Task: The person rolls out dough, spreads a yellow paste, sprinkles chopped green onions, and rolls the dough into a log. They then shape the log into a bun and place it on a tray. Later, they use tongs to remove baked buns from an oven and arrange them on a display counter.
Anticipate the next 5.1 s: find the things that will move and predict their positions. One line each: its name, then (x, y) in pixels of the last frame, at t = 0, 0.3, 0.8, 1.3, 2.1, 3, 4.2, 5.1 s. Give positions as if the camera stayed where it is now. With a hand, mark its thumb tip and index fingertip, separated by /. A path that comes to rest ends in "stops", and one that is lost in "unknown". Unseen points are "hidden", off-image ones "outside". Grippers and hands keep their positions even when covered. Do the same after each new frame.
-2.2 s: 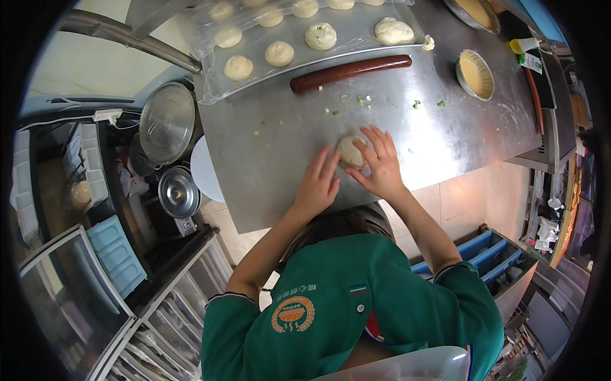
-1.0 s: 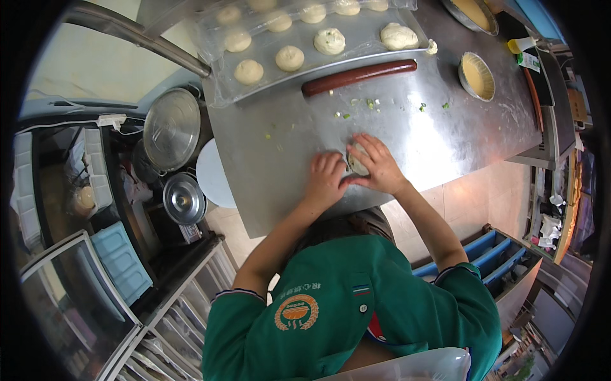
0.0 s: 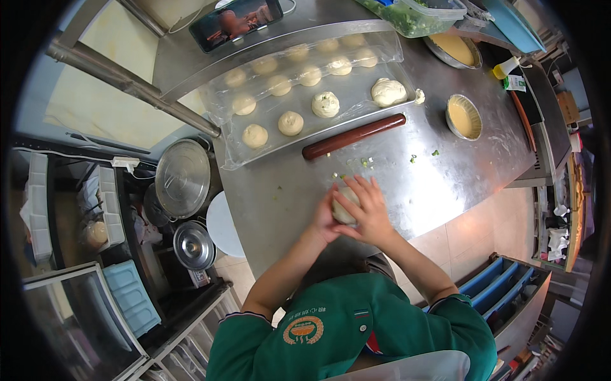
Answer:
round scallion dough bun: (345, 206) (379, 195) (366, 88) (354, 93) stops
left hand: (334, 185)/(356, 186) (352, 152)/(340, 133) (353, 172)/(342, 139) (319, 209)/(293, 175) (355, 213)/(320, 181) (402, 188)/(387, 150) (426, 229)/(438, 230) (419, 166)/(435, 158)
right hand: (340, 223)/(346, 196) (369, 209)/(374, 186) (356, 96)/(360, 80) (383, 188)/(382, 180) (378, 91)/(375, 88) (488, 161)/(509, 159) (406, 174)/(404, 176) (428, 196)/(427, 187)

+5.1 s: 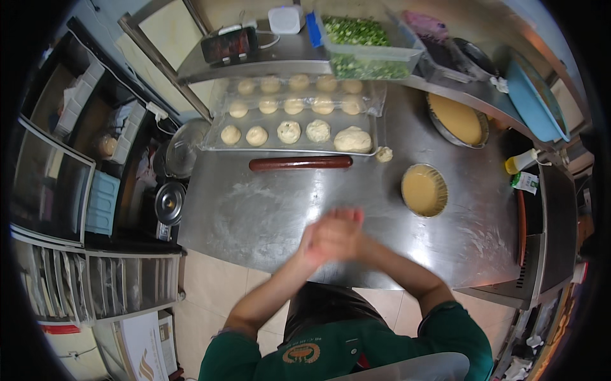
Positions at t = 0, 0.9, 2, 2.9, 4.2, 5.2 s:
large piece of plain dough: (352, 140) (352, 140) (303, 214) (306, 218) (301, 237) (293, 215)
left hand: (327, 209)/(345, 207) (297, 58)/(296, 38) (285, 227)/(288, 199) (298, 232)/(301, 204) (301, 254)/(302, 231) (262, 214)/(267, 204)
right hand: (313, 236)/(318, 229) (361, 111)/(360, 105) (307, 229)/(325, 198) (313, 224)/(316, 204) (318, 251)/(331, 229) (328, 223)/(336, 214)

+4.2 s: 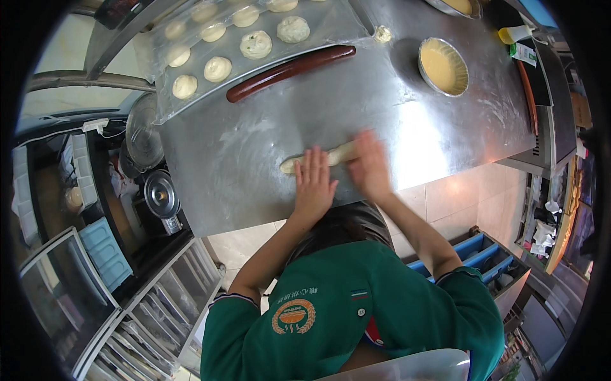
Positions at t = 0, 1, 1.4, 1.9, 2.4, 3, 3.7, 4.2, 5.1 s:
large piece of plain dough: (330, 157) (312, 136) (288, 156) (306, 145) (320, 140) (326, 137) (316, 142) (310, 144) (323, 141)
left hand: (336, 176)/(327, 150) (269, 152)/(269, 139) (248, 181)/(228, 158) (297, 181)/(282, 141) (375, 168)/(370, 128) (372, 159)/(364, 119) (276, 187)/(268, 152) (241, 191)/(229, 161) (398, 163)/(403, 130)
right hand: (351, 164)/(358, 135) (352, 130)/(358, 116) (331, 151)/(323, 142) (383, 130)/(380, 125) (403, 129)/(398, 124) (427, 111)/(401, 115) (285, 180)/(278, 148) (362, 139)/(385, 115) (409, 133)/(410, 127)

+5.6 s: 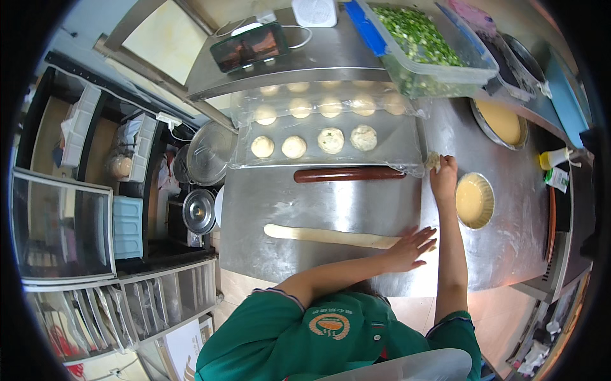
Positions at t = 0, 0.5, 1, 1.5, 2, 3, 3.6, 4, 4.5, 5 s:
small dough scrap: (433, 161) (366, 183) (275, 213) (262, 183) (253, 159) (253, 159) hidden hidden hidden hidden
left hand: (423, 265)/(435, 239) (356, 194)/(375, 195) (253, 194)/(284, 198) (208, 212)/(217, 202) (258, 124)/(246, 94) (413, 235)/(429, 220) (516, 311)/(527, 303) (518, 370)/(523, 367) (558, 328)/(550, 339) (556, 302)/(555, 298)
right hand: (436, 168)/(441, 156) (353, 220)/(355, 199) (268, 222)/(271, 206) (223, 189)/(228, 177) (293, 216)/(294, 199) (377, 362)/(380, 363) (463, 361)/(467, 360) (501, 365)/(501, 355) (543, 334)/(551, 332) (556, 319)/(558, 317)

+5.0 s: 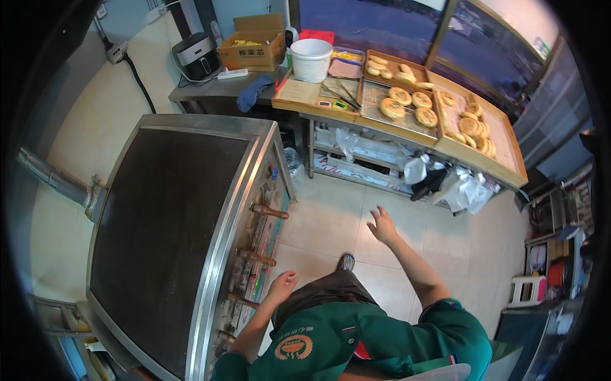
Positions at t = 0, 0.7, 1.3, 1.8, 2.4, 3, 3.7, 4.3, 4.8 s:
metal tongs: (342, 94) (337, 87) (335, 248) (343, 141) (327, 207) (309, 242) (290, 252) (268, 249) (262, 246)
wire oven drawer with wooden handle: (256, 256) (256, 256) (256, 256) (256, 256) (254, 259) (290, 266) (313, 272) (319, 271) (312, 268)
pale oval flatbread: hidden hidden hidden hidden hidden (240, 244) (279, 269) (289, 271) (289, 271)
pale oval flatbread: hidden hidden hidden hidden hidden hidden (243, 248) (260, 264) (243, 252)
left hand: (296, 280)/(293, 274) (335, 266)/(326, 267) (299, 313)/(291, 319) (327, 337)/(320, 337) (265, 260)/(268, 267) (354, 273)/(355, 278) (384, 281)/(386, 284) (393, 283)/(389, 286) (382, 279)/(379, 283)
right hand: (368, 225)/(372, 211) (343, 102)/(349, 98) (361, 247)/(354, 239) (353, 158)/(359, 146) (355, 209)/(346, 201) (326, 231)/(326, 234) (315, 242)/(307, 238) (292, 241)/(279, 232) (286, 244)/(275, 232)

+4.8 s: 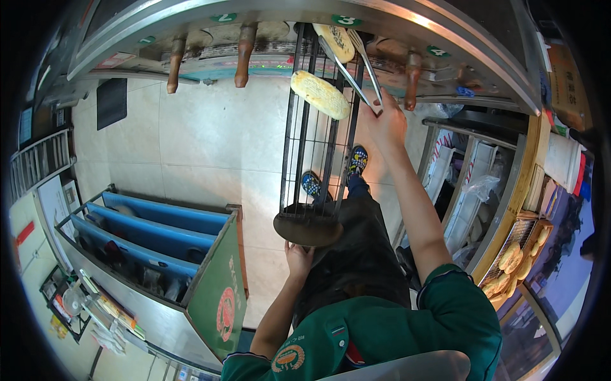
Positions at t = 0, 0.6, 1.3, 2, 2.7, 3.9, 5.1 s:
metal tongs: (358, 70) (387, 114) (436, 171) (431, 160) (398, 152) (456, 139) (521, 203)
wire oven drawer with wooden handle: (320, 143) (318, 91) (324, 57) (324, 57) (324, 57) (324, 57) hidden
wire oven drawer with wooden handle: (412, 81) (412, 81) (412, 81) (407, 115) (383, 156) (409, 137) (468, 113)
pale oval flatbread: (320, 94) (332, 36) hidden hidden hidden hidden hidden
pale oval flatbread: hidden hidden hidden (402, 50) (384, 124) (363, 72) hidden
pale oval flatbread: hidden hidden hidden hidden (408, 77) (416, 59) hidden
left hand: (314, 243)/(308, 240) (324, 159)/(312, 165) (322, 59)/(297, 35) (384, 189)/(376, 197) (365, 247)/(359, 251) (366, 222)/(360, 232) (368, 139)/(360, 134)
right hand: (362, 108)/(379, 90) (395, 155)/(405, 139) (435, 201)/(439, 187) (438, 183)/(431, 177) (413, 184)/(423, 168) (459, 171)/(469, 160) (508, 217)/(517, 223)

